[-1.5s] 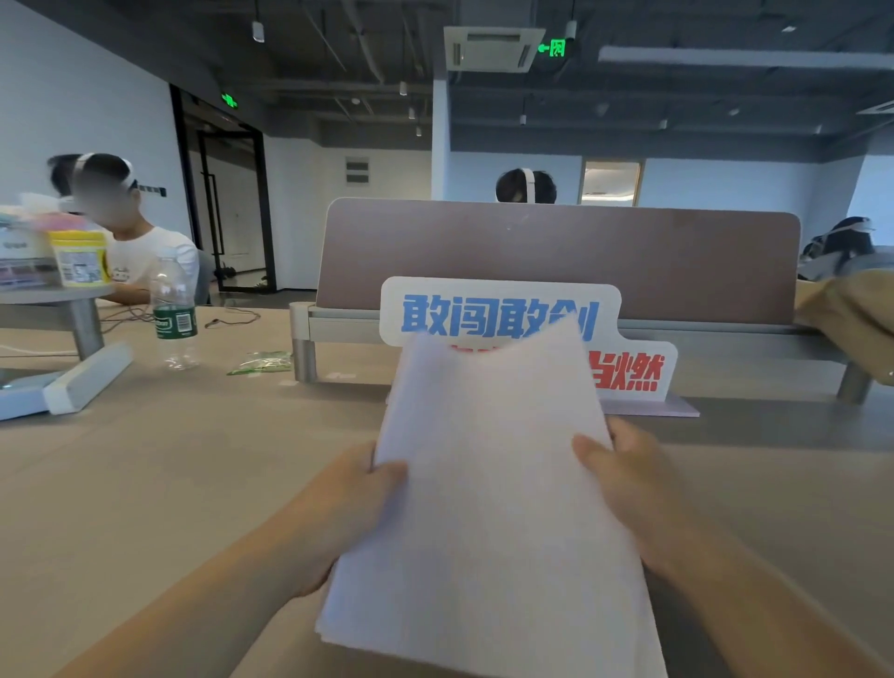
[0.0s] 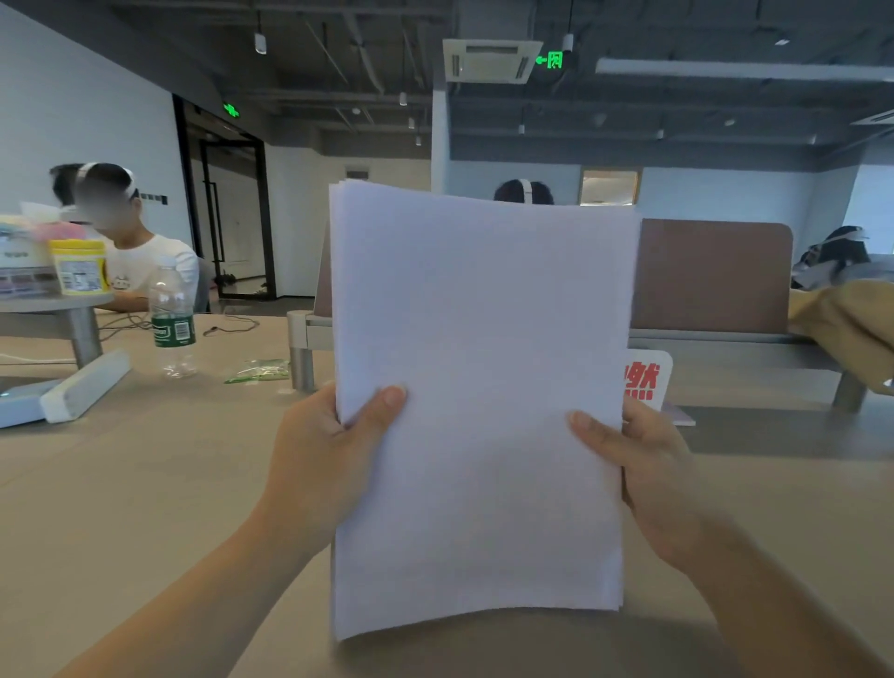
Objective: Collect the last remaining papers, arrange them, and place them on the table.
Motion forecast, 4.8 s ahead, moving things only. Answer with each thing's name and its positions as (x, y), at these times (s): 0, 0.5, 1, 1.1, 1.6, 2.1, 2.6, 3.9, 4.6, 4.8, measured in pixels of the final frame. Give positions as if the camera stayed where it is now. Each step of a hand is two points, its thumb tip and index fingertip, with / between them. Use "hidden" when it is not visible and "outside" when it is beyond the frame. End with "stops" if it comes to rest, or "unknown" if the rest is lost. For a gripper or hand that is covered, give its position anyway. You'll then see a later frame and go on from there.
stack of white paper: (481, 408) (398, 428) (476, 500) (485, 542) (469, 500) (482, 411) (492, 426) (494, 459) (495, 456) (502, 462)
left hand: (394, 386)/(400, 399) (323, 395)/(324, 402) (289, 423)/(343, 474) (348, 476)/(363, 504) (350, 512)/(346, 539) (347, 407)/(365, 398) (325, 354)/(334, 356) (362, 430)/(377, 405) (368, 419)/(370, 413) (356, 400)/(352, 416)
right hand: (577, 419)/(553, 394) (512, 459)/(496, 444) (594, 473)/(577, 473) (597, 475)/(581, 487) (628, 505)/(597, 511) (605, 421)/(594, 395) (655, 378)/(632, 355) (640, 422)/(606, 383) (627, 421)/(599, 388) (652, 407)/(622, 389)

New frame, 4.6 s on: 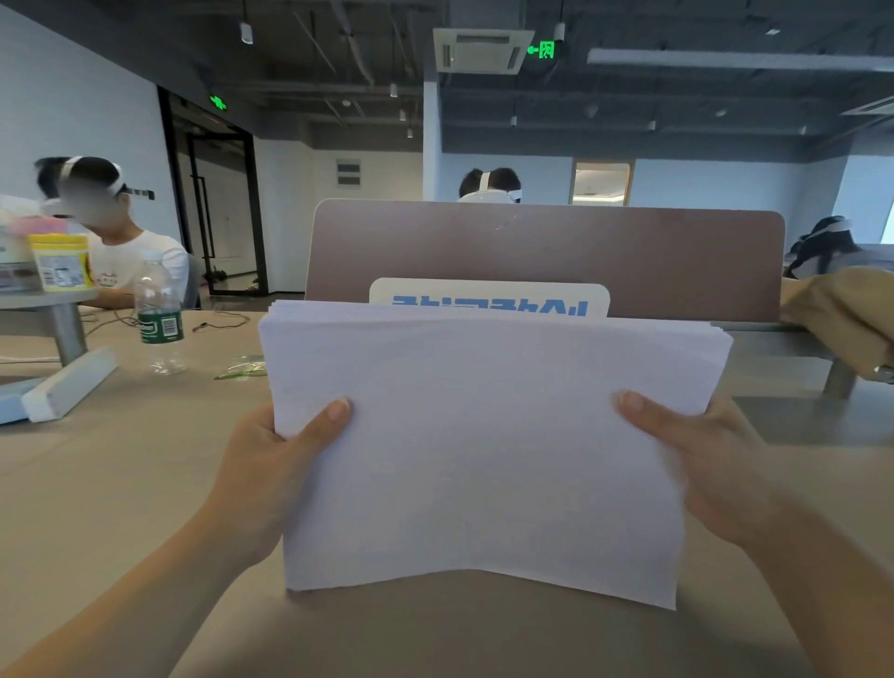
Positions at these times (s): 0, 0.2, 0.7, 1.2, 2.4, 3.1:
stack of white paper: (489, 447) (496, 453) (492, 493) (589, 414) outside outside
left hand: (357, 411)/(361, 406) (346, 393)/(342, 409) (357, 397)/(372, 421) (423, 357)/(488, 367) outside outside
right hand: (622, 409)/(594, 377) (648, 395)/(617, 378) (608, 429)/(584, 402) (692, 410)/(673, 420) outside outside

